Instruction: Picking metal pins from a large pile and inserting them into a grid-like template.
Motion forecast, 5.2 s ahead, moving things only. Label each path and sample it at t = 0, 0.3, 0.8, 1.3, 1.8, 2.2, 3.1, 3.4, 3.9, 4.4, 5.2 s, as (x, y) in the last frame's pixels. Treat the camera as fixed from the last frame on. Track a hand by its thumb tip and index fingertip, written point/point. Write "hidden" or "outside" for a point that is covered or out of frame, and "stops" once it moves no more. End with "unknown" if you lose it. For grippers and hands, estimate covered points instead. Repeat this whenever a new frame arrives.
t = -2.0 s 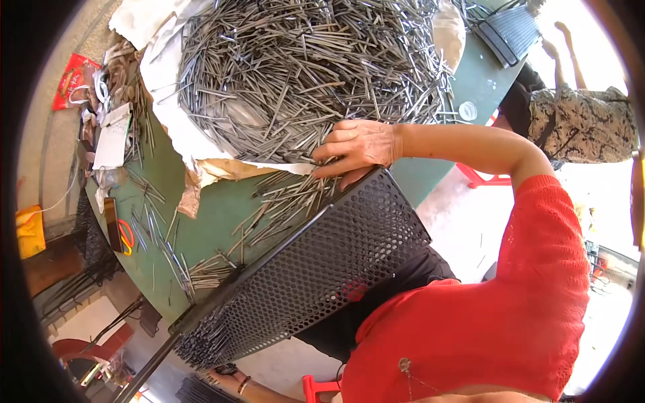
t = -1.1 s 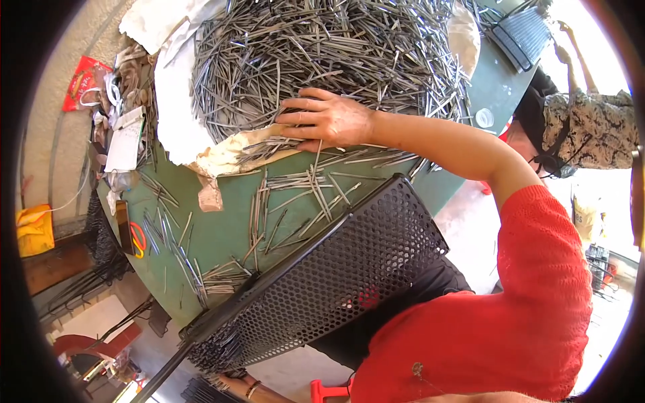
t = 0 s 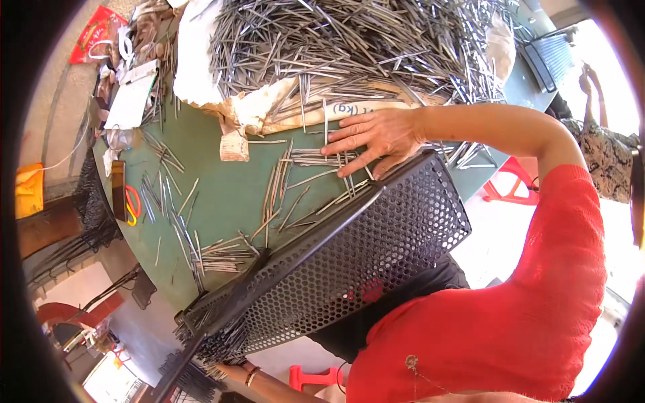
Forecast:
black perforated rack with hook handle: (333, 264) (337, 277) (334, 291) (336, 295) (324, 301) (318, 305) (316, 306) (315, 307) (319, 290) (322, 276) (322, 282)
small loose heap of metal pins: (300, 179) (303, 165) (297, 191) (275, 203) (200, 187) (209, 179) (220, 160) (200, 159) (209, 165) (205, 162) (197, 157)
right hand: (376, 180)/(341, 177) (348, 157)/(316, 152) (354, 219)/(323, 178) (340, 233)/(296, 177) (201, 243)/(178, 229) (204, 273)/(187, 277) (159, 252)/(146, 241) (184, 216)/(177, 216) (279, 234)/(256, 241) (448, 204)/(433, 159) (284, 194)/(258, 182)

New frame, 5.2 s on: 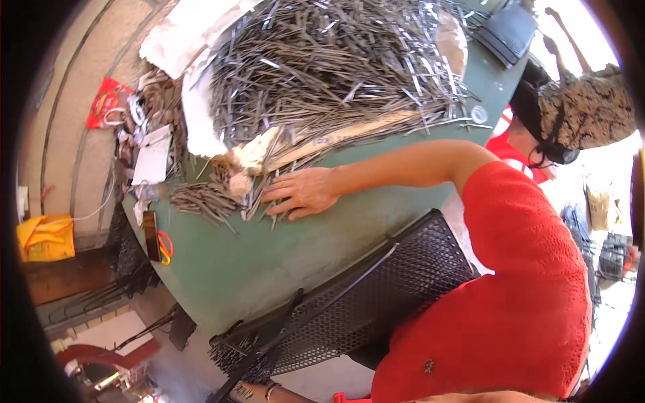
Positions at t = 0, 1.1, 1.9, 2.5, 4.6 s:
black perforated rack with hook handle: (348, 302) (361, 286) (346, 221) (337, 230) (342, 267)
bundle of metal pins: (242, 391) hidden (267, 359) (367, 321) (360, 301)
small loose heap of metal pins: (217, 196) (203, 194) stops
left hand: (253, 350)/(260, 345) (234, 341)/(243, 338) (255, 351)/(255, 345) (377, 313)/(374, 302) (365, 294)/(364, 277)
right hand: (292, 220)/(269, 214) (471, 211)/(441, 187) (430, 119)/(422, 94) (445, 118)/(448, 100) (349, 284)/(354, 274)

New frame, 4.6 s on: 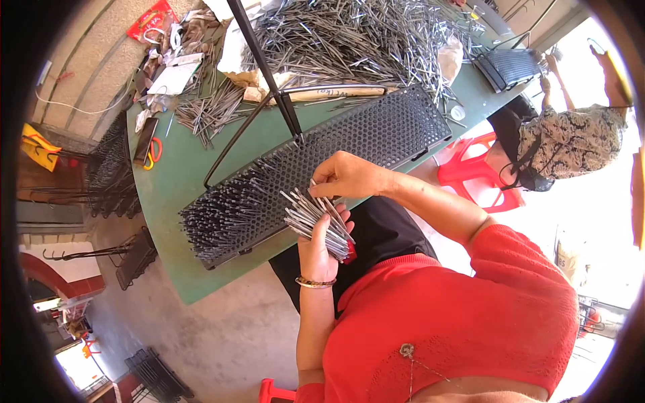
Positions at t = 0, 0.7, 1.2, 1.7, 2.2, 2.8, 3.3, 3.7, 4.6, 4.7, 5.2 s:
left hand: (325, 215)/(328, 203) (329, 217)/(332, 209) (328, 220)/(330, 211) (332, 221)/(332, 211) (326, 219)/(327, 210) (333, 217)/(333, 207) (336, 219)/(334, 210) (336, 219)/(335, 210) (327, 219)/(327, 208) (324, 218)/(325, 206) (336, 226)/(337, 211)
right hand: (314, 195)/(320, 193) (281, 137)/(282, 131) (280, 153)/(272, 137) (282, 161)/(268, 144) (295, 174)/(290, 159) (300, 127)/(300, 121) (297, 133)/(295, 123) (294, 140)/(292, 130) (306, 165)/(302, 156) (305, 190)/(307, 186) (301, 197)/(307, 198)

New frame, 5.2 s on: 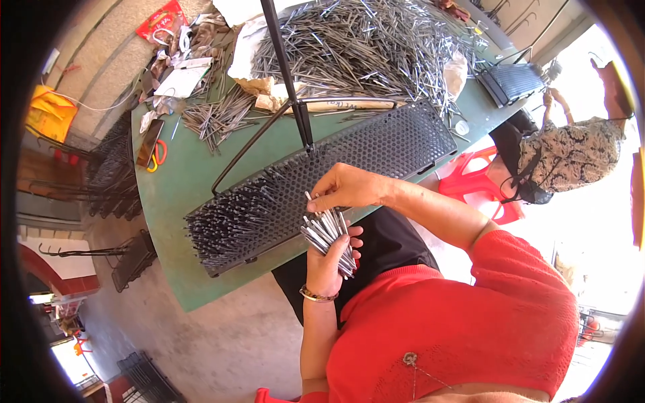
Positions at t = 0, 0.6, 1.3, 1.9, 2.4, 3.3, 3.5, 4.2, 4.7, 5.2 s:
right hand: (311, 207)/(316, 208) (283, 160)/(280, 148) (286, 178)/(274, 164) (319, 215)/(320, 209) (304, 151)/(306, 143) (305, 151)/(302, 141) (305, 152)/(303, 142) (305, 155)/(300, 142) (304, 159)/(297, 146) (304, 161)/(296, 151)

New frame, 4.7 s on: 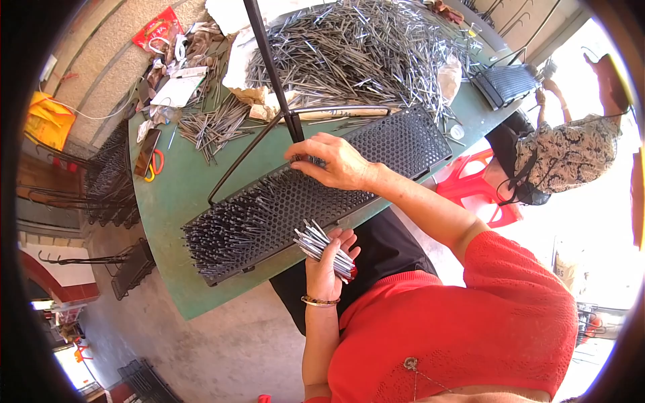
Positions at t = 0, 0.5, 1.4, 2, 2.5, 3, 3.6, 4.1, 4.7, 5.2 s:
left hand: (336, 240)/(339, 230) (337, 240)/(338, 231) (338, 240)/(340, 231) (332, 242)/(335, 234) (323, 241)/(326, 229) (326, 243)/(328, 236) (327, 244)/(328, 235) (328, 245)/(330, 237) (324, 243)/(326, 230) (321, 239)/(329, 230)
right hand: (299, 169)/(291, 156) (299, 170)/(291, 160) (306, 181)/(284, 170) (309, 212)/(307, 199) (310, 217)/(316, 214) (270, 179)/(271, 169) (267, 182)/(267, 173) (274, 194)/(265, 183) (306, 234)/(313, 225) (296, 176)/(306, 173)

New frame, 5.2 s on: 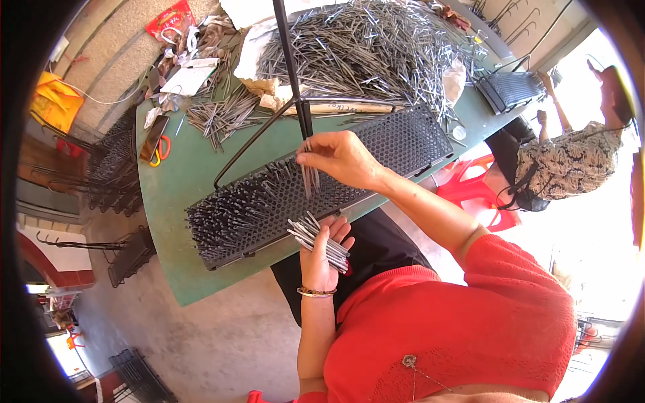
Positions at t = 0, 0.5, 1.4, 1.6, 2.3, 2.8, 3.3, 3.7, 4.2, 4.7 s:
right hand: (303, 163)/(313, 161) (296, 154)/(295, 144) (294, 166)/(291, 154) (294, 165)/(291, 151) (298, 168)/(295, 156) (292, 169)/(289, 158) (301, 167)/(293, 148) (301, 161)/(294, 147) (312, 196)/(310, 184) (312, 212)/(312, 210)

